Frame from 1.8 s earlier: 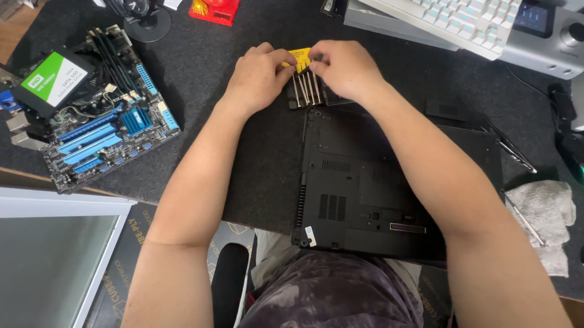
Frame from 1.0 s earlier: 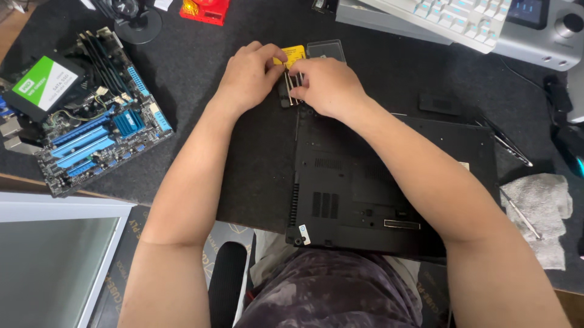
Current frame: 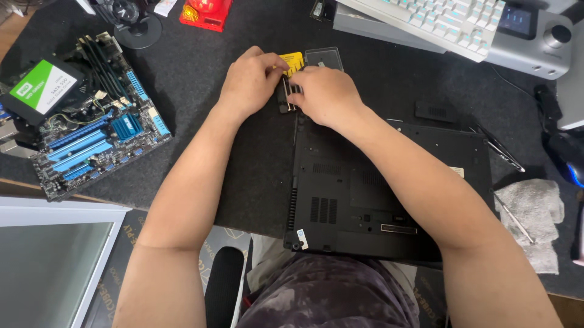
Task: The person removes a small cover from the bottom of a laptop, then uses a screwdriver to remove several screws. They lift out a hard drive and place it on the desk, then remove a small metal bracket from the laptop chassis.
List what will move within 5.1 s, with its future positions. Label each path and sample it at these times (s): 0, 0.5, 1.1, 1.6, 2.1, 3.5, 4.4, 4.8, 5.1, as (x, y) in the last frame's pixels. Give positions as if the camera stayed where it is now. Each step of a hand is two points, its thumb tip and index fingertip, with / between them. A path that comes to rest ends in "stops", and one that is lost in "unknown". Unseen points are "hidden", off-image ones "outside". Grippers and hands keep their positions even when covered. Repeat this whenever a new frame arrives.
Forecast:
left hand: (277, 67)/(285, 68) (284, 71)/(283, 68) (283, 77)/(284, 71) (286, 80)/(284, 75) (281, 72)/(283, 66) stops
right hand: (289, 97)/(292, 86) (307, 103)/(312, 100) (428, 158)/(427, 143) (509, 127)/(503, 128) (490, 131)/(489, 131) (480, 131)/(482, 133) stops

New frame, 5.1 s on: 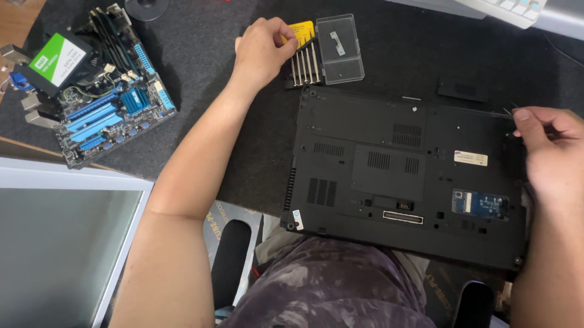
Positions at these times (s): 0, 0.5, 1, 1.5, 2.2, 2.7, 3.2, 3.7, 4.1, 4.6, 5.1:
thin silver precision screwdriver: (294, 70) (294, 70) (294, 70) (294, 70) (294, 70) (288, 70) (271, 31) (281, 47) (261, 58) (276, 61) (290, 64)
left hand: (294, 42)/(293, 45) (294, 61)/(287, 47) (294, 54)/(289, 44) (302, 68)/(304, 55) (289, 67)/(289, 53) (291, 45)/(293, 43) (260, 2)/(261, 1) (273, 16)/(270, 17) (271, 22)/(279, 19) (296, 52)/(292, 48) (287, 30)/(285, 36)
right hand: (520, 111)/(518, 112) (522, 112)/(520, 112) (525, 109)/(525, 110) (525, 112)/(523, 113) (512, 118)/(509, 118) (514, 118)/(513, 116) (517, 120)/(515, 118) (517, 122)/(517, 120) stops

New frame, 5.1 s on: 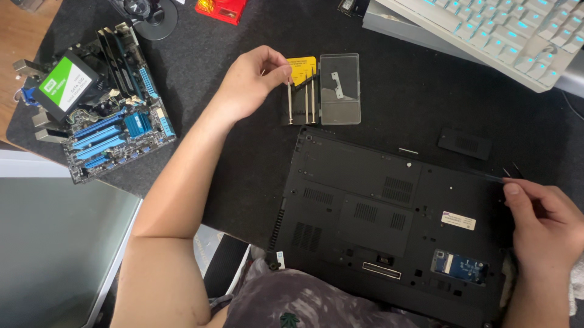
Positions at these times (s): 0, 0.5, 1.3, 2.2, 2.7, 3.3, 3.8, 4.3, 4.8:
left hand: (290, 69)/(288, 74) (292, 72)/(291, 74) (291, 78)/(298, 78) (283, 80)/(290, 74) (291, 71)/(283, 66) (310, 85)/(296, 70) (293, 99)/(288, 79) (295, 100)/(289, 83) (297, 84)/(296, 64)

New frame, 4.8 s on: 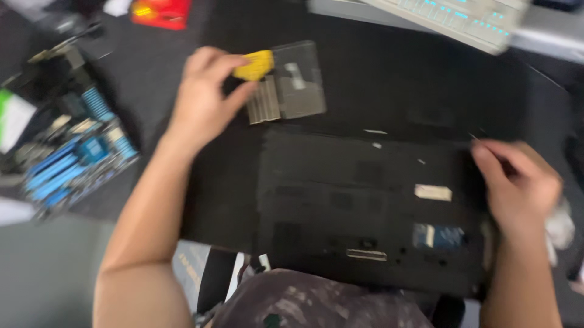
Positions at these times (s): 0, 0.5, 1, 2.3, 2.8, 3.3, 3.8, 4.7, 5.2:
black laptop: (372, 210) (372, 210) (372, 210) (372, 210) (376, 211) (371, 218) (377, 227) (365, 252) (380, 242)
silver precision screwdriver: hidden (503, 236) (503, 236) (569, 251) (520, 246) (529, 241) (540, 252) (478, 283) (505, 271)
left hand: (253, 83)/(246, 63) (243, 66)/(242, 50) (237, 64)/(234, 51) (276, 93)/(272, 78) (331, 292)/(357, 233) (306, 276)/(338, 225) (313, 279)/(338, 225) (267, 288)/(265, 248) (313, 297)/(307, 264)
right hand: (481, 147)/(480, 146) outside/(578, 142) (524, 170)/(541, 161) (570, 253)/(573, 254) (520, 245)/(513, 245) (530, 245)/(535, 250) (541, 256)/(544, 259) (488, 292)/(489, 292) (510, 282)/(509, 278)

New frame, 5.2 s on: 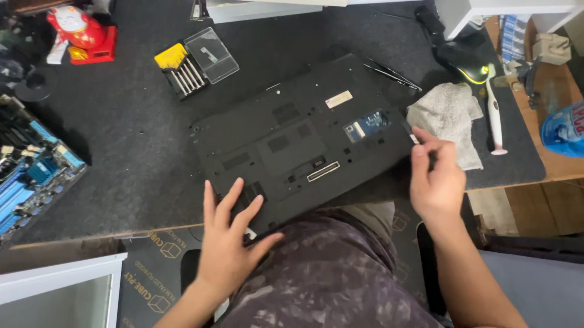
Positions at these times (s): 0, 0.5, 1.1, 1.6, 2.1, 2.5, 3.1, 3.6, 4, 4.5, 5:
black laptop: (303, 144) (299, 150) (301, 146) (305, 143) (312, 137) (309, 142) (308, 140) (309, 145) (306, 139) (310, 139) (309, 134)
silver precision screwdriver: (417, 142) (394, 194) (406, 166) (395, 153) (367, 147) (359, 149) (368, 145) (384, 170) (394, 212) (366, 142) (343, 123)
left hand: (279, 239)/(258, 200) (206, 189)/(213, 161) (248, 172)/(226, 128) (280, 144)/(236, 109) (280, 129)/(260, 86) (279, 128)/(263, 86) (268, 113)/(268, 92) (264, 112)/(266, 92) (263, 108)/(267, 92) stops
right hand: (423, 148)/(426, 150) (408, 198)/(403, 196) (415, 167)/(416, 165) (405, 149)/(404, 149) (373, 141)/(377, 142) (370, 142)/(371, 146) (379, 141)/(381, 146) (390, 164)/(394, 170) (399, 212)/(405, 213) (372, 135)/(370, 135) (341, 125)/(339, 130)

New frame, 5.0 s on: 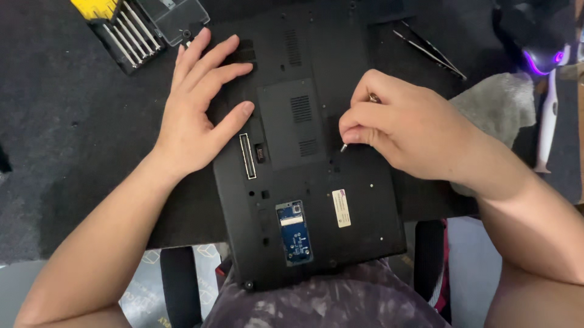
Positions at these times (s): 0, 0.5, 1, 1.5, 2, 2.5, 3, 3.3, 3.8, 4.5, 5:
black laptop: (308, 137) (307, 137) (306, 137) (305, 137) (305, 136) (305, 142) (306, 145) (307, 149) (307, 161) stops
silver precision screwdriver: (356, 129) (372, 161) (373, 176) (371, 170) (356, 135) (344, 135) (335, 138) (352, 151) (305, 103) (360, 69) (409, 43)
silver optical drive: hidden hidden hidden hidden hidden (360, 263) (360, 263) (360, 263) (369, 261) (358, 274) (368, 287)
left hand: (249, 102)/(250, 69) (250, 102)/(250, 68) (248, 101)/(250, 69) (250, 101)/(249, 68) (250, 99)/(250, 66) (250, 100)/(248, 69) (251, 92)/(242, 72) (249, 100)/(243, 78) (352, 269)/(343, 267) (367, 297)/(368, 274) (384, 323)/(392, 277)
right hand: (352, 132)/(349, 138) (356, 150)/(362, 162) (359, 165)/(360, 173) (371, 156)/(368, 168) (349, 140)/(354, 143) (336, 143)/(338, 146) (327, 138)/(335, 147) (353, 136)/(354, 137) (317, 88)/(321, 93) (392, 70)/(379, 74) (417, 32)/(405, 49)

